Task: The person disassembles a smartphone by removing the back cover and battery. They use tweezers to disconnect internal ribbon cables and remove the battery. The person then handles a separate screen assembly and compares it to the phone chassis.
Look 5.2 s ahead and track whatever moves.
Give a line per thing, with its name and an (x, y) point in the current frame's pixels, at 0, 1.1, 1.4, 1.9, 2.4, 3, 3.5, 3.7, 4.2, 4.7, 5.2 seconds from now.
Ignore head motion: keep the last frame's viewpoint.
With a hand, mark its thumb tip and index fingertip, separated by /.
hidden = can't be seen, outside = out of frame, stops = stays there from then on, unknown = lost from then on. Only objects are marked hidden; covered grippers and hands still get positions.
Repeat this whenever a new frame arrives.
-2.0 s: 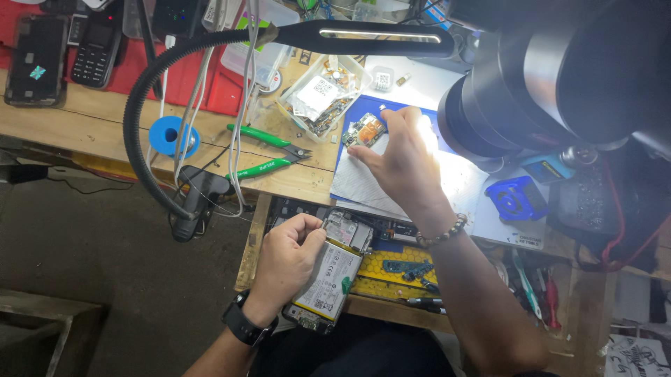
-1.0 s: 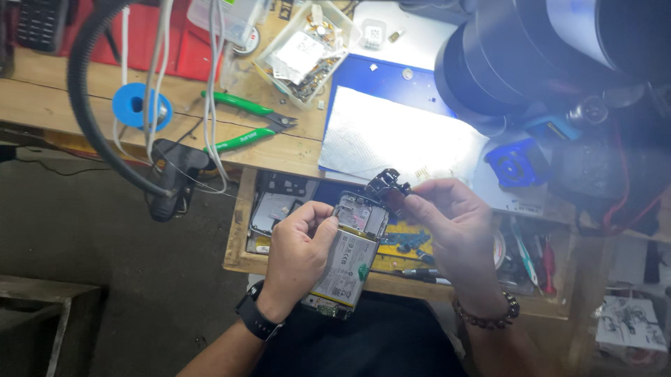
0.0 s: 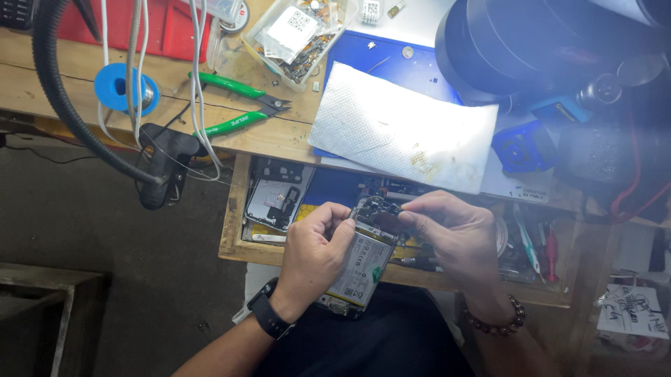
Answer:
phone motherboard with copper shield: (382, 216) (380, 220) (377, 222) (378, 226) (372, 230) (369, 230) (372, 223) (370, 222) (351, 213) (349, 212) (353, 218)
left hand: (351, 219)/(358, 220) (352, 224)/(359, 221) (352, 227)/(359, 222) (351, 233)/(360, 223) (353, 222)/(364, 220) (350, 221)/(360, 222) (352, 214)/(358, 219) (361, 221)/(364, 221) (349, 215)/(347, 212) (347, 215)/(346, 212) (351, 221)/(349, 217)
right hand: (406, 215)/(403, 208) (399, 217)/(398, 209) (396, 220)/(397, 212) (395, 223)/(396, 213) (391, 225)/(390, 218) (388, 225)/(394, 210) (389, 218)/(385, 208) (386, 215)/(381, 206) (405, 213)/(393, 203) (382, 235)/(371, 227) (371, 240)/(391, 204)

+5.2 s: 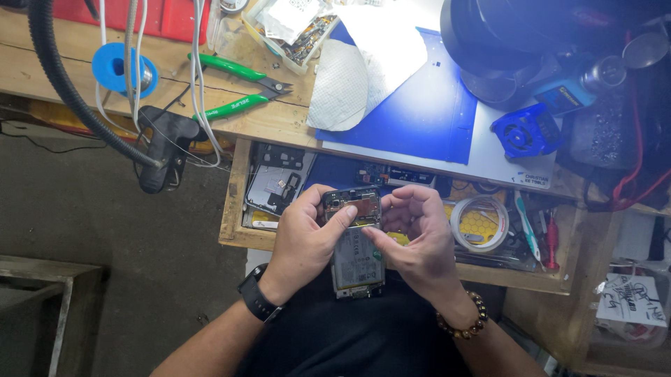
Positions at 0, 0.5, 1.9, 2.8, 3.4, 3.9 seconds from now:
left hand: (352, 210)/(350, 206) (356, 211)/(353, 206) (361, 212)/(358, 206) (369, 222)/(356, 199) (379, 228)/(370, 188) (375, 224)/(369, 192)
right hand: (372, 229)/(392, 192) (378, 220)/(380, 194) (378, 220)/(379, 203) (383, 213)/(383, 191) (375, 200)/(372, 198) (384, 188)/(378, 179)

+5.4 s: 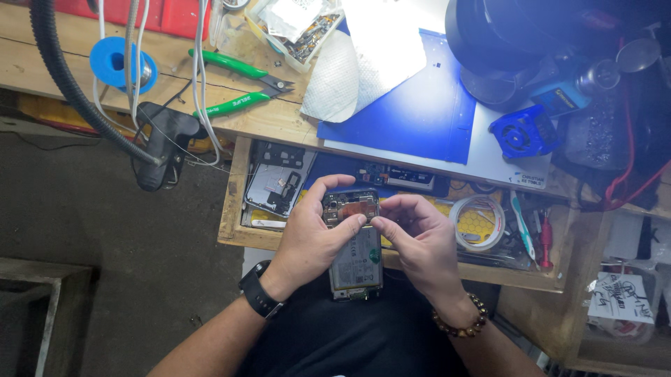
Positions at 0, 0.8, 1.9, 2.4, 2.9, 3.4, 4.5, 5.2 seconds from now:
open smartphone chassis with silver battery: (355, 246) (358, 248) (358, 243) (368, 242) (359, 240) (358, 239) (363, 240) (397, 170)
phone motherboard with copper shield: (352, 208) (356, 211) (359, 204) (373, 203) (363, 200) (357, 200) (363, 200) (386, 123)
left hand: (363, 216)/(352, 179) (368, 220)/(360, 182) (366, 218)/(356, 180) (374, 220)/(366, 181) (370, 214)/(362, 178) (371, 212)/(364, 175) (374, 208)/(366, 173) (399, 131)/(381, 99)
right hand: (378, 221)/(381, 205) (384, 217)/(381, 206) (389, 215)/(384, 198) (401, 217)/(398, 196) (394, 218)/(394, 195) (389, 217)/(386, 194) (390, 208)/(392, 186) (379, 221)/(424, 164)

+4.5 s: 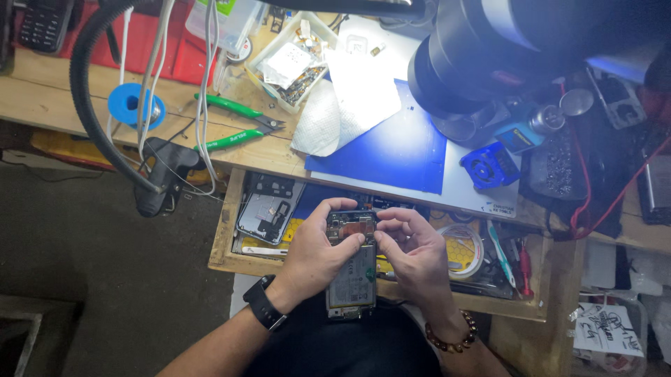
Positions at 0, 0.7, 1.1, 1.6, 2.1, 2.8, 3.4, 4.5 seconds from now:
open smartphone chassis with silver battery: (352, 265) (382, 200) stops
phone motherboard with copper shield: (352, 227) (371, 158) (375, 158) (377, 162) (376, 160) (377, 162) (376, 162) (373, 158)
left hand: (362, 235)/(355, 203) (382, 165)/(366, 138) (365, 174)/(364, 143) (360, 182)/(371, 155) (363, 176)/(370, 155) stops
right hand: (377, 234)/(379, 215) (367, 247)/(405, 194) (376, 249)/(405, 198) (403, 194)/(406, 172) (392, 157)/(385, 149) (394, 167)/(386, 146) (395, 178)/(387, 154) (392, 176)/(383, 149)

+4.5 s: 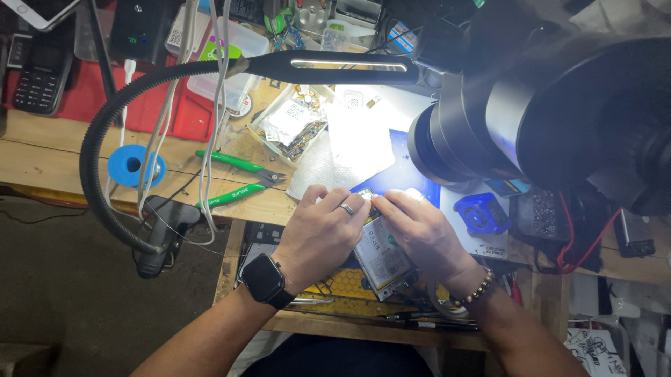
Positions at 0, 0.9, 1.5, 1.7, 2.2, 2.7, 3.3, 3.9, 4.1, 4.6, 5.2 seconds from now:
open smartphone chassis with silver battery: (380, 248) (381, 248) (385, 233) (383, 235) (386, 238) (381, 243) (384, 248) stops
silver metal tweezers: (311, 302) (311, 302) (311, 302) (311, 302) (311, 302) (290, 310) (320, 331) (347, 338) outside (444, 292) (393, 208)
left hand: (358, 224)/(365, 200) (354, 220)/(368, 202) (358, 210)/(365, 196) (357, 207)/(366, 195) (359, 209)/(362, 205) (351, 215)/(359, 206) (355, 222)/(365, 206) stops
right hand: (385, 221)/(376, 197) (411, 230)/(406, 214) (444, 313)/(441, 304) (424, 300)/(423, 287) (367, 361)/(366, 349) (310, 317)/(305, 305) (350, 332)/(350, 324) (358, 336)/(364, 327) (374, 358)/(370, 346) (439, 297)/(438, 276) (408, 229)/(409, 215)

